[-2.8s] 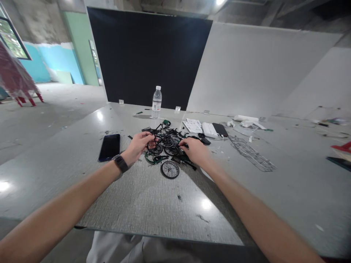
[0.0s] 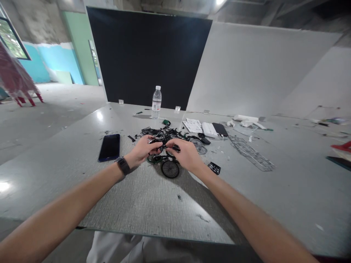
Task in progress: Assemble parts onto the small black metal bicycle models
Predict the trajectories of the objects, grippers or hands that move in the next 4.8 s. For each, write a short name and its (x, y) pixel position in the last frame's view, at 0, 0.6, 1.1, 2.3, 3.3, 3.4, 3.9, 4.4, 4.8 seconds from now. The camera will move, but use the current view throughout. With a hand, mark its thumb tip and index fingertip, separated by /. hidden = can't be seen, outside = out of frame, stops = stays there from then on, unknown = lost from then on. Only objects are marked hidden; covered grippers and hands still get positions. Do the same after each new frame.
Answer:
small black screwdriver: (175, 148) (172, 151) (175, 150) (177, 138) (177, 138) (177, 138) (176, 139) (176, 138) (179, 137)
right hand: (168, 148)/(166, 147) (176, 151)/(165, 148) (172, 150)/(170, 149) (176, 137)/(173, 138) (174, 138)/(174, 140) (174, 138)/(174, 140) (171, 140)/(168, 140) (170, 142)/(170, 143) (175, 138)/(173, 141)

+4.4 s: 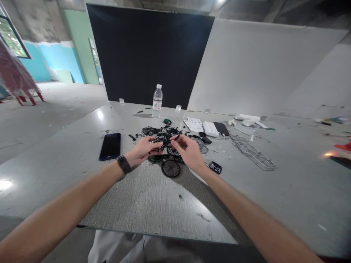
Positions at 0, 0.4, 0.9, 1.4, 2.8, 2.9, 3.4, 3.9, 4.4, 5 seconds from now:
small black bicycle frame: (158, 140) (158, 140) (158, 141) (158, 142) (158, 141) (158, 141) (159, 141) (160, 140) (161, 139) (166, 136)
small black screwdriver: (177, 137) (180, 136) (174, 148) hidden (177, 146) (178, 146) (179, 146) (179, 147) (179, 146) (181, 138)
right hand: (171, 141)/(171, 142) (177, 137)/(174, 140) (171, 148)/(168, 147) (172, 150)/(170, 150) (176, 148)/(177, 147) (176, 148)/(177, 147) (174, 146)/(173, 147) (170, 145)/(170, 150) (169, 143)/(171, 145) (175, 138)/(180, 144)

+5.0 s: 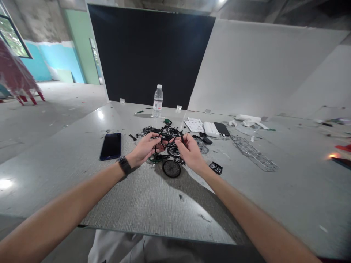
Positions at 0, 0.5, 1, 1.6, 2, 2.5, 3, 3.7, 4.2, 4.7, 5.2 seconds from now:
small black screwdriver: (182, 139) (181, 145) (180, 146) (180, 146) (178, 147) (179, 146) (179, 144) (180, 144) (181, 145) (181, 144) (188, 134)
left hand: (161, 138)/(161, 137) (164, 140)/(161, 137) (165, 141)/(162, 137) (168, 143)/(164, 139) (168, 142)/(168, 139) (168, 141)/(168, 140) (168, 141)/(168, 139) (170, 143)/(169, 142) (170, 142)/(168, 142) (168, 141)/(166, 141) (167, 140)/(165, 140)
right hand: (176, 139)/(180, 144) (171, 144)/(174, 143) (169, 144)/(171, 145) (169, 144)/(171, 147) (167, 146)/(168, 145) (168, 144)/(173, 147) (168, 144)/(175, 144) (168, 143)/(177, 143) (169, 143)/(177, 144) (169, 142)/(177, 144) (183, 132)/(181, 141)

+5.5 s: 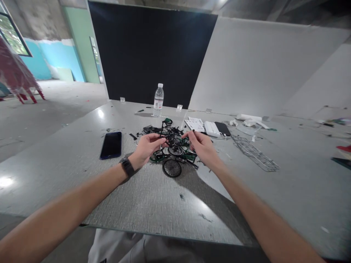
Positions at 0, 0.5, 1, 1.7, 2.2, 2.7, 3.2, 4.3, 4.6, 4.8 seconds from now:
small black bicycle frame: (165, 134) (160, 128) (160, 129) (164, 131) (164, 131) (164, 129) (159, 128) (151, 122) (149, 120) (144, 116)
black spoked model bicycle wheel: (172, 168) (172, 168) (171, 167) (181, 163) stops
left hand: (166, 139)/(165, 138) (160, 134)/(160, 133) (161, 134)/(159, 133) (165, 137)/(164, 137) (166, 137)/(165, 138) (164, 134)/(165, 136) (159, 131)/(161, 133) (151, 124)/(152, 126) (149, 122)/(151, 125) (143, 117)/(145, 119)
right hand: (188, 131)/(183, 140) (174, 150)/(167, 153) (164, 175)/(164, 164) (175, 144)/(175, 146) (170, 146)/(172, 148) (175, 142)/(178, 147) (187, 146)/(182, 148) (186, 144)/(184, 146) (184, 147)/(181, 149) (184, 148)/(181, 149)

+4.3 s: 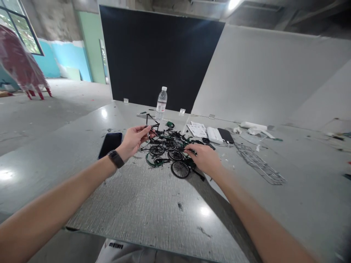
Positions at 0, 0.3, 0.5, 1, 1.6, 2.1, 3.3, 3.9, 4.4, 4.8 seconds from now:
small black bicycle frame: (152, 125) (150, 123) (145, 118) (139, 116) (141, 118) (146, 122) (150, 125) (150, 126) (156, 129) (161, 133)
left hand: (152, 127)/(153, 129) (150, 125)/(151, 127) (144, 119)/(146, 121) (139, 118)/(139, 119) (140, 119)/(141, 120) (145, 124)/(146, 126) (148, 128)/(150, 130) (149, 129)/(150, 130) (154, 133)/(156, 134) (159, 137)/(160, 138)
right hand: (186, 150)/(184, 151) (184, 153)/(181, 154) (184, 153)/(181, 154) (167, 145)/(166, 144) (156, 144)/(154, 142) (192, 149)/(191, 148) (198, 162)/(198, 163) (195, 149)/(195, 152) (189, 147)/(191, 155) (189, 147)/(189, 150)

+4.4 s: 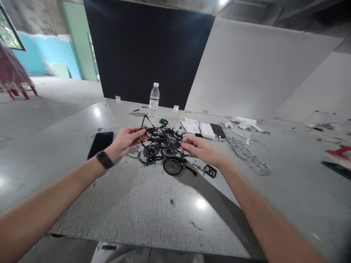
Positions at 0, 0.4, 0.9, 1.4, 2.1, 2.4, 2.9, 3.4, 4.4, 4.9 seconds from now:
small black bicycle frame: (147, 126) (152, 129) (153, 130) (152, 129) (157, 133) (158, 134) (158, 133) (158, 133) (158, 134) (149, 126)
left hand: (145, 130)/(147, 131) (150, 134)/(151, 135) (151, 135)/(153, 136) (152, 134)/(153, 136) (157, 142)/(153, 139) (160, 142)/(156, 139) (160, 141)/(155, 138) (160, 142)/(156, 138) (161, 141)/(158, 140) (150, 132)/(150, 131)
right hand: (181, 142)/(183, 150) (179, 142)/(180, 145) (176, 151)/(176, 152) (173, 159)/(162, 164) (165, 143)/(165, 148) (164, 144)/(165, 148) (165, 144)/(167, 148) (165, 144)/(166, 148) (165, 144)/(166, 148) (180, 145)/(179, 144)

